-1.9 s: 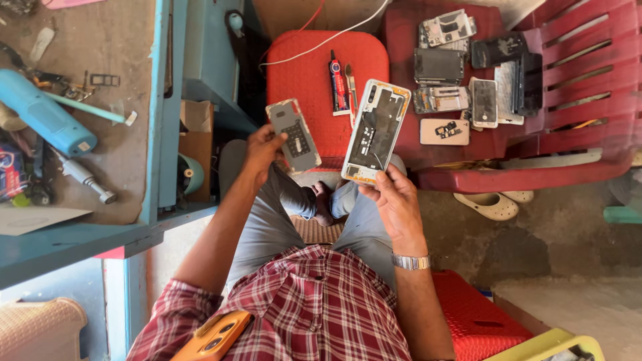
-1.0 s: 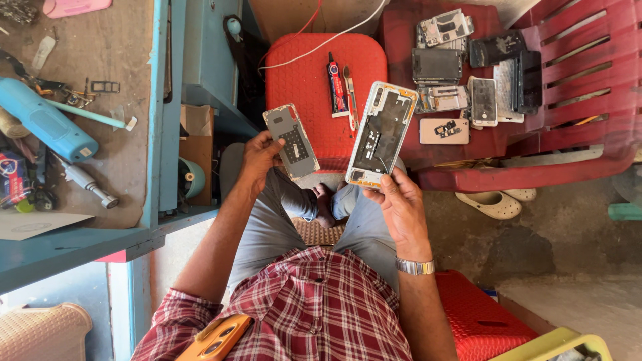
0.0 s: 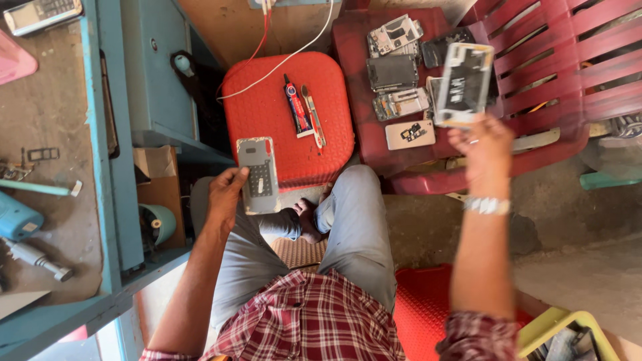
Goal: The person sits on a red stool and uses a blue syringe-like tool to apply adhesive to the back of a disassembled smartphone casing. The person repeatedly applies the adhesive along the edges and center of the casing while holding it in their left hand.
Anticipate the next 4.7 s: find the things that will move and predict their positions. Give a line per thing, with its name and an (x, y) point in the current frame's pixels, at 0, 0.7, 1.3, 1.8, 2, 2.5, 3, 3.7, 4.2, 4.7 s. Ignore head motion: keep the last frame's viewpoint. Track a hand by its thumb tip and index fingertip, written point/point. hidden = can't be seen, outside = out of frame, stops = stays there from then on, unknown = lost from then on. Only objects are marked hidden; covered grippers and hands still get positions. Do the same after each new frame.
phone back cover, grey inside and white outside: (258, 175) (237, 224) (251, 216) (288, 209) (265, 217) (250, 226) (261, 207) (292, 197) stops
opened white smartphone body: (464, 85) (482, 85) (463, 132) stops
left hand: (245, 170)/(250, 174) (224, 217)/(228, 213) (235, 212)/(240, 207) (270, 206)/(277, 202) (247, 208)/(257, 203) (259, 222)/(273, 226) (270, 204)/(283, 209) (269, 213)/(276, 203) (266, 225)/(276, 212) (269, 233)/(275, 211)
right hand: (477, 113)/(470, 114) (493, 104)/(491, 103) (516, 91)/(511, 87) (317, 231)/(314, 213) (302, 230)/(298, 222) (323, 228)/(317, 216) (306, 242)/(300, 235) (313, 211)/(308, 204) stops

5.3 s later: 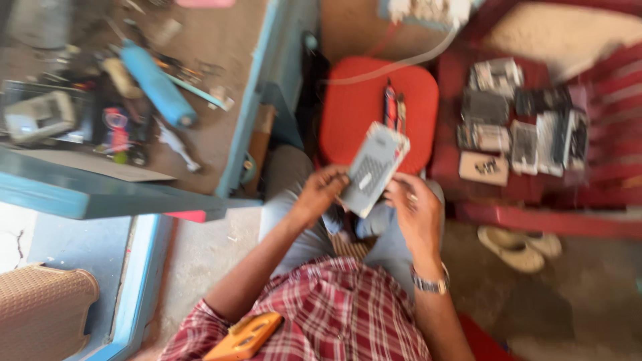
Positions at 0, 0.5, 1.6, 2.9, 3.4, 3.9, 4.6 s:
phone back cover, grey inside and white outside: (374, 168) (354, 197) (372, 200) (442, 160) (451, 201) (453, 234) (456, 216)
blue handheld tool with thin metal rod: (156, 85) (156, 85) (341, 127) (487, 241) (499, 255) (467, 272) (510, 270)
left hand: (344, 182)/(352, 179) (335, 197)/(342, 198) (353, 195)/(360, 198) (419, 170)/(428, 170) (427, 188)/(429, 190) (466, 227)/(467, 215) (464, 210)/(469, 188)
right hand: (394, 187)/(394, 179) (325, 124)/(336, 139) (354, 131)/(332, 106) (481, 237)/(490, 234) (494, 247)/(496, 241) (476, 262)/(462, 254) (501, 268)/(511, 264)

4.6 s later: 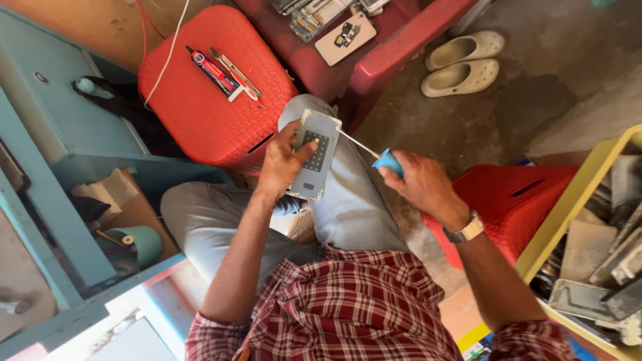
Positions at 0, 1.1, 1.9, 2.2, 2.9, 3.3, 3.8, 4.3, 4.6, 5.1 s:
blue handheld tool with thin metal rod: (392, 166) (398, 166) (393, 182) stops
left hand: (314, 145)/(306, 121) (320, 146)/(317, 122) stops
right hand: (382, 171)/(393, 159) (389, 171)/(401, 156) (385, 187)/(398, 172) (386, 186)/(399, 172) (386, 189)/(398, 173) (386, 189)/(399, 171) (385, 188)/(397, 169) (386, 188)/(398, 171) (385, 185)/(397, 167) (384, 184)/(397, 166)

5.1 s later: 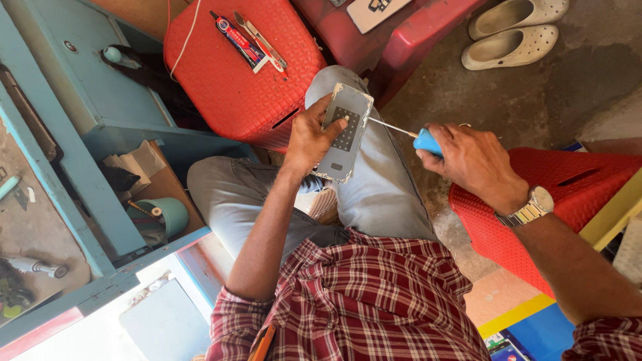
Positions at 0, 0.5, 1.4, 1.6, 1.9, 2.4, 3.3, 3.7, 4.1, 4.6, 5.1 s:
phone back cover, grey inside and white outside: (343, 132) (343, 132) (343, 132) (343, 131) (343, 132) (342, 132) (355, 145) (356, 145) (353, 142) stops
blue handheld tool with thin metal rod: (431, 143) (430, 150) (429, 153) (430, 153) (429, 152) (434, 149) (379, 147) (378, 142) (458, 136) (386, 137) (420, 122)
left hand: (345, 122)/(339, 91) (345, 121)/(339, 91) (344, 121)/(337, 90) (344, 121)/(336, 90) (343, 121)/(334, 92) (341, 122)/(332, 93) (356, 135)/(341, 106) (355, 134)/(341, 103) (353, 131)/(342, 103) (354, 131)/(340, 102) (351, 127)/(338, 100)
right hand: (420, 151)/(432, 128) (420, 158)/(430, 134) (420, 161)/(433, 142) (421, 162)/(433, 140) (420, 162)/(433, 141) (422, 162)/(433, 134) (372, 149)/(377, 130) (375, 148)/(381, 123) (439, 129)/(448, 120) (374, 140)/(382, 119) (400, 125)/(413, 108)

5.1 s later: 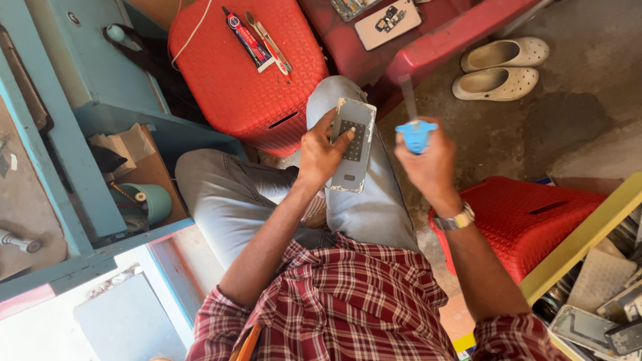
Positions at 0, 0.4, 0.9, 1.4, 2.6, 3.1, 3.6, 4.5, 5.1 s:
phone back cover, grey inside and white outside: (351, 144) (350, 137) (350, 136) (346, 135) (346, 135) (346, 135) (357, 172) (347, 148) (341, 136)
blue handheld tool with thin metal rod: (417, 138) (451, 173) (436, 187) (445, 220) (481, 225) (465, 204) (448, 163) (425, 171) (421, 200)
left hand: (350, 134)/(340, 106) (351, 127)/(333, 97) (350, 129)/(334, 97) (372, 213)/(370, 202) (303, 188)/(297, 192) (322, 166)/(316, 167) (324, 158)/(324, 167) (362, 170)/(366, 160) (352, 153)/(355, 145)
right hand: (397, 138)/(412, 124) (434, 160)/(444, 153) (421, 176)/(422, 166) (432, 240)/(434, 217) (465, 247)/(473, 229) (449, 220)/(458, 207) (420, 167)/(431, 146) (404, 167)/(418, 151) (410, 198)/(421, 177)

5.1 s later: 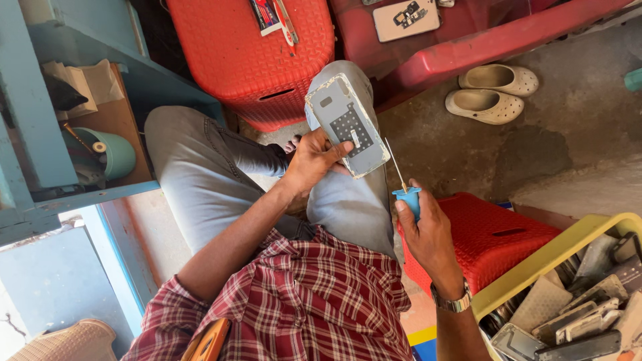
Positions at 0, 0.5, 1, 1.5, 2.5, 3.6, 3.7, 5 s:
phone back cover, grey inside and white outside: (348, 125) (347, 126) (348, 127) (348, 128) (371, 110) stops
blue handheld tool with thin metal rod: (409, 206) (409, 206) (408, 206) (409, 206) (432, 173) (430, 176) (432, 174) (425, 186)
left hand: (350, 144)/(353, 137) (350, 146)/(353, 137) (350, 146)/(354, 139) (351, 147)/(353, 141) (354, 122)/(354, 105) stops
right hand: (400, 202)/(413, 182) (399, 204)/(415, 184) (396, 204)/(415, 182) (401, 201)/(420, 182) (422, 176)/(435, 146) (421, 180)/(431, 149) (422, 180)/(433, 148) (418, 191)/(427, 160)

